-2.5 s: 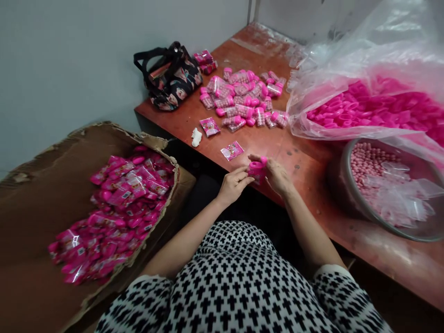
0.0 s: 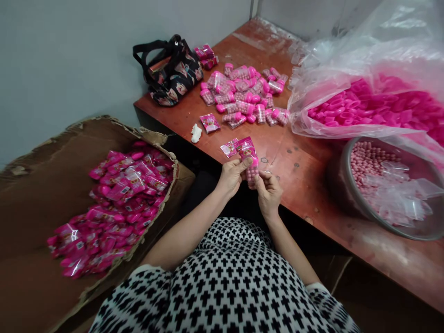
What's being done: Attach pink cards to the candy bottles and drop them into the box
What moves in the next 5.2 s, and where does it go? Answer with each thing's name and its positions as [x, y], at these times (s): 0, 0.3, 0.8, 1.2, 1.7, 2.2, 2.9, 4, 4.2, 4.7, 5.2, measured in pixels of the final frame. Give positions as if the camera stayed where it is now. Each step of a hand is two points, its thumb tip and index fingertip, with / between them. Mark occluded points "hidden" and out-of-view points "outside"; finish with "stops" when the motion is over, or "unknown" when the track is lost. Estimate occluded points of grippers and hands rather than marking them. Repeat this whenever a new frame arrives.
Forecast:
pink printed card sleeve: [246, 150] [249, 149] [244, 152] [241, 153] [239, 156] [243, 158] [244, 157] [243, 158] [251, 157] [251, 162] [236, 163]
pink-capped candy bottle: [253, 172] [253, 172] [249, 173] [246, 174] [244, 174] [247, 176] [246, 172] [246, 169] [250, 168] [251, 169] [237, 167]
left hand: [253, 159]/[251, 163] [255, 161]/[253, 167] [254, 163]/[253, 168] [248, 160]/[247, 168] [248, 162]/[249, 168] [251, 166]/[250, 172] [247, 165]/[249, 171] [247, 162]/[248, 166] [239, 160]/[248, 166] [251, 170]/[251, 180] [239, 165]/[239, 176]
right hand: [256, 177]/[258, 172] [259, 174]/[258, 172] [252, 176]/[253, 173] [252, 175]/[252, 173] [250, 178]/[249, 175] [251, 177]/[251, 175] [253, 175]/[253, 172] [250, 177]/[247, 175] [256, 174]/[247, 177] [256, 173]/[249, 179] [244, 172]/[243, 177]

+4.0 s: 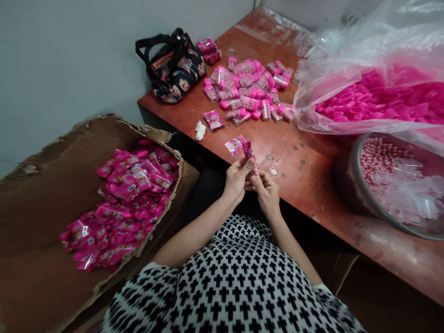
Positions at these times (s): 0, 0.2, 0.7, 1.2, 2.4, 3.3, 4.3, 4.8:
pink printed card sleeve: [249, 154] [257, 154] [257, 159] [242, 160] hidden hidden hidden hidden
pink printed card sleeve: hidden hidden hidden hidden hidden [238, 154] [251, 144] [254, 142]
pink-capped candy bottle: [285, 111] [285, 111] [285, 111] [285, 111] [285, 111] [289, 109] [257, 168] [258, 169]
left hand: [253, 159]/[253, 163] [246, 157]/[253, 163] [257, 167]/[257, 177] [245, 163]/[245, 173] [238, 148]/[240, 142] [237, 147]/[235, 151] [257, 148]/[253, 150] [261, 152]/[257, 159]
right hand: [257, 174]/[253, 172] [262, 171]/[253, 175] [262, 171]/[254, 177] [250, 170]/[249, 175] [247, 144]/[251, 139] [289, 116]/[289, 117] [257, 168]/[255, 174] [258, 166]/[255, 172]

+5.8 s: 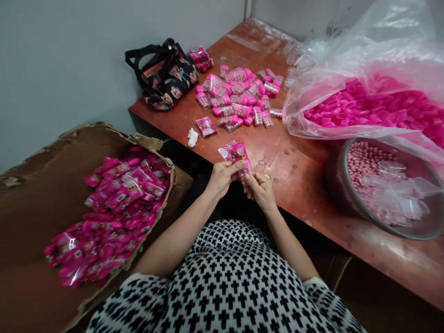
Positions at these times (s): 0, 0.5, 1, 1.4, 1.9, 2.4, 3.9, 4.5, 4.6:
pink printed card sleeve: [239, 153] [240, 157] [237, 160] [248, 171] [236, 153] [236, 155] [245, 159] [244, 162] [244, 164]
left hand: [247, 164]/[246, 167] [245, 166]/[245, 172] [241, 168]/[243, 177] [254, 180]/[247, 190] [234, 159]/[241, 169] [242, 165]/[243, 171] [254, 170]/[252, 175] [250, 171]/[248, 179] [249, 172]/[248, 180]
right hand: [247, 175]/[245, 182] [246, 175]/[243, 181] [245, 178]/[242, 185] [246, 157]/[246, 162] [246, 178]/[245, 173] [246, 178]/[249, 175] [248, 178]/[245, 186] stops

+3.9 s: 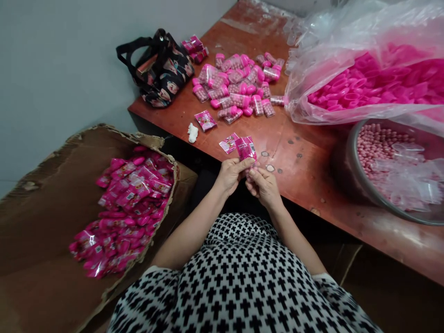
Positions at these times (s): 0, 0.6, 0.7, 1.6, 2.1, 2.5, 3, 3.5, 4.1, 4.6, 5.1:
pink printed card sleeve: hidden hidden hidden hidden hidden [236, 157] [236, 158] [229, 145] [236, 144] stops
pink-capped candy bottle: [268, 107] [268, 107] [268, 107] [268, 107] [268, 107] [268, 107] [267, 104] [268, 140] [246, 165] stops
left hand: [255, 160]/[255, 166] [251, 163]/[250, 170] [251, 163]/[250, 172] [179, 152]/[186, 149] [229, 146]/[231, 143] [236, 150]/[236, 149] [237, 150]/[234, 156] [223, 140]/[222, 146] [237, 143]/[237, 148] [248, 149]/[246, 158] [248, 153]/[248, 161]
right hand: [250, 170]/[248, 178] [249, 171]/[248, 178] [249, 172]/[249, 177] [246, 154]/[247, 160] [243, 143]/[245, 145] [238, 147]/[240, 138] [267, 104]/[270, 108] [267, 138]/[265, 146] [247, 166]/[244, 171] [250, 163]/[246, 170] [249, 162]/[245, 167]

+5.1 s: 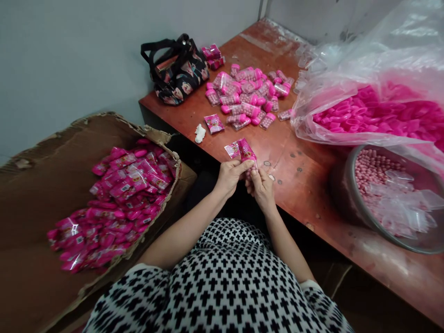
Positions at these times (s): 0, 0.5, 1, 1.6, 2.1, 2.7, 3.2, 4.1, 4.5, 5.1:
pink printed card sleeve: [246, 151] [244, 152] [245, 156] [245, 153] [250, 160] [192, 149] hidden hidden hidden hidden
pink-capped candy bottle: [252, 170] [250, 171] [250, 173] [248, 172] [251, 167] [190, 148] hidden hidden hidden hidden
pink printed card sleeve: hidden hidden hidden hidden hidden hidden hidden [243, 159] [234, 158] [243, 155]
pink-capped candy bottle: [267, 120] [267, 120] [267, 120] [267, 120] [267, 120] [267, 120] [267, 120] [267, 120] [268, 114] [250, 169]
left hand: [254, 160]/[252, 168] [252, 163]/[250, 169] [254, 166]/[251, 173] [250, 162]/[249, 171] [252, 168]/[250, 175] [185, 157]/[202, 156] [235, 152]/[236, 148] [246, 159]/[244, 162] [234, 149]/[231, 156] [239, 147]/[237, 151]
right hand: [253, 169]/[248, 174] [253, 171]/[246, 176] [252, 172]/[245, 179] [252, 176]/[250, 174] [254, 174]/[254, 175] [241, 170]/[247, 164] [249, 166]/[250, 169] [259, 127]/[261, 134] [265, 121]/[268, 125] [249, 171]/[253, 171]

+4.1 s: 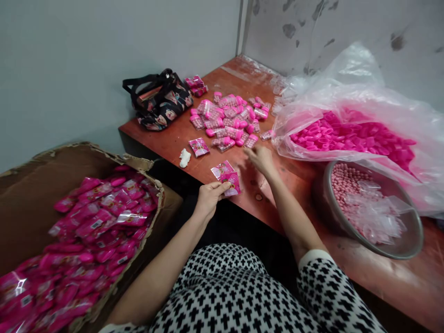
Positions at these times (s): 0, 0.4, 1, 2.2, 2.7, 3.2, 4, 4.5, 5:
stack of pink printed cards: [221, 170] [221, 170] [221, 170] [221, 170] [221, 170] [221, 170] [230, 167] [222, 170] [222, 170]
pink printed card sleeve: [230, 183] [221, 182] [230, 179] [230, 172] [228, 179] hidden hidden hidden hidden
pink-capped candy bottle: [251, 141] [251, 137] [237, 193] [237, 189] [232, 188] hidden hidden hidden hidden
left hand: [232, 183]/[231, 185] [220, 174]/[218, 181] [225, 172]/[224, 176] [242, 180]/[239, 185] [237, 187]/[236, 191] [160, 183]/[174, 179] [226, 178]/[225, 170] [231, 181]/[229, 184] [221, 174]/[217, 182]
right hand: [243, 150]/[246, 156] [249, 143]/[253, 146] [237, 196]/[241, 194] [239, 192]/[242, 192] [240, 194]/[242, 189] [236, 186]/[237, 190] [231, 170]/[236, 164] [254, 131]/[258, 137] [262, 146]/[269, 148]

